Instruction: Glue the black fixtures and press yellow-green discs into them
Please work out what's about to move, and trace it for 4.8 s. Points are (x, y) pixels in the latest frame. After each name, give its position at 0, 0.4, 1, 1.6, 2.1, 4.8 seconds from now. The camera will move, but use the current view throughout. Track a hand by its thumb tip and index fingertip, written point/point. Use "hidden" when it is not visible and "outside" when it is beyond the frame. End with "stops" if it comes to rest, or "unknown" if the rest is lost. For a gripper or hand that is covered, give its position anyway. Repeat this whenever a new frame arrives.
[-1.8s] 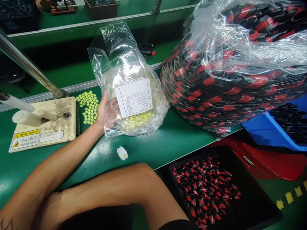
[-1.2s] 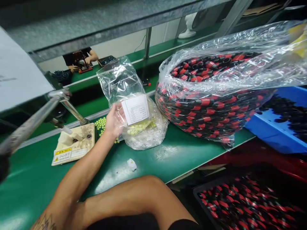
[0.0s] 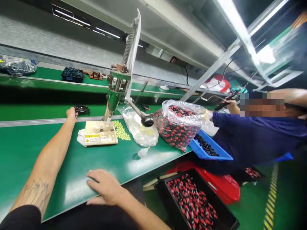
white glue bottle with needle tip: (143, 153) (143, 153) (143, 153) (149, 157) (128, 144) (106, 143)
black round fixture with red knob: (82, 111) (77, 124) (67, 156) (77, 162) (82, 166) (84, 157)
right hand: (86, 205)/(87, 185) (143, 176)/(148, 168) (143, 155)/(141, 153) (145, 158)/(144, 155) (129, 144)/(127, 144) (100, 143)/(103, 146)

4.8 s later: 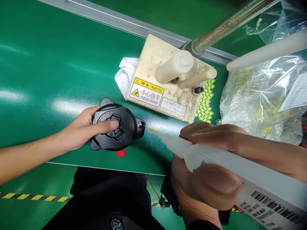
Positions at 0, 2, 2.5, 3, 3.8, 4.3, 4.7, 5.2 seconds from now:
white glue bottle with needle tip: (240, 179) (239, 185) (227, 182) (232, 165) (235, 157) stops
black round fixture with red knob: (116, 127) (115, 129) (114, 128) (112, 131) (142, 147) (135, 151) (135, 151) (132, 150)
small yellow-green disc: hidden hidden hidden hidden hidden (174, 149) (157, 148) hidden
left hand: (120, 122)/(120, 120) (120, 132)/(120, 122) (121, 129)/(120, 120) (122, 123)/(121, 123) (151, 140)/(145, 123) (143, 147)/(144, 130) (143, 148)/(146, 132) (136, 141)/(142, 129)

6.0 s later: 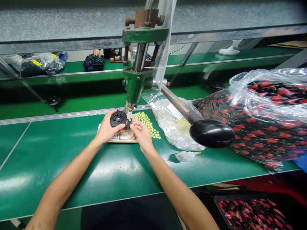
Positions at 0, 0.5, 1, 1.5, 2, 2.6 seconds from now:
metal press lever with black knob: (194, 119) (194, 119) (174, 109) (160, 118) stops
right hand: (128, 123)/(131, 124) (135, 127)/(136, 126) (227, 115)/(186, 120) (154, 139)/(153, 151) (156, 138)/(154, 151) (161, 138)/(157, 153)

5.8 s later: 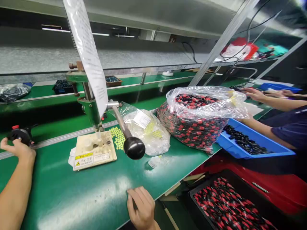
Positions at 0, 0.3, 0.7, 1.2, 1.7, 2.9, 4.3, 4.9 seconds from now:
white glue bottle with needle tip: (156, 162) (156, 162) (153, 164) (138, 174) (114, 175) (128, 172) (111, 190) (111, 192)
black round fixture with red knob: (21, 136) (20, 159) (54, 213) (68, 203) (63, 203) (77, 201) (79, 198) (79, 197)
left hand: (24, 140)/(14, 140) (24, 154)/(20, 150) (65, 205)/(75, 191) (70, 193)/(68, 206) (72, 195)/(80, 185) (81, 198)/(89, 188) (82, 194)/(88, 189) (82, 194)/(89, 188)
right hand: (133, 193)/(127, 193) (141, 192)/(140, 188) (148, 168)/(157, 160) (135, 178)/(135, 171) (115, 177)/(115, 171) (133, 167)/(128, 168) (102, 187)/(105, 184) (101, 189)/(104, 185)

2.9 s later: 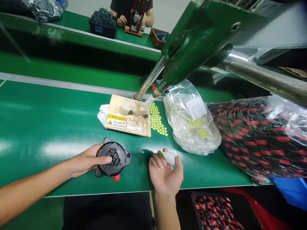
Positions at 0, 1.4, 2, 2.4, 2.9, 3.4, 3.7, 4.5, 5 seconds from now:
white glue bottle with needle tip: (169, 157) (162, 173) (163, 176) (162, 174) (165, 178) (168, 182) (173, 189) (194, 193) (186, 163)
left hand: (116, 158)/(118, 149) (116, 154)/(117, 149) (115, 154)/(118, 149) (115, 154)/(118, 148) (115, 155)/(117, 149) (116, 158)/(117, 150) (116, 161)/(117, 149) (116, 154)/(118, 148) (103, 135)/(100, 141)
right hand: (179, 156)/(167, 152) (147, 162)/(148, 160) (146, 164)/(148, 160) (145, 162)/(147, 160) (147, 165)/(149, 162) (149, 168)/(149, 168) (151, 172)/(154, 170) (175, 184)/(174, 170) (179, 159)/(187, 156)

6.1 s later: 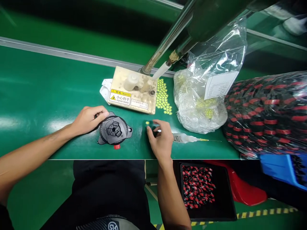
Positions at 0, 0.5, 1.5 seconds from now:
small yellow-green disc: (147, 123) (139, 124) hidden
left hand: (108, 113)/(105, 119) (108, 113)/(106, 119) (110, 118)/(110, 111)
right hand: (150, 126)/(151, 122) (142, 125)/(139, 124) (127, 126)/(127, 134)

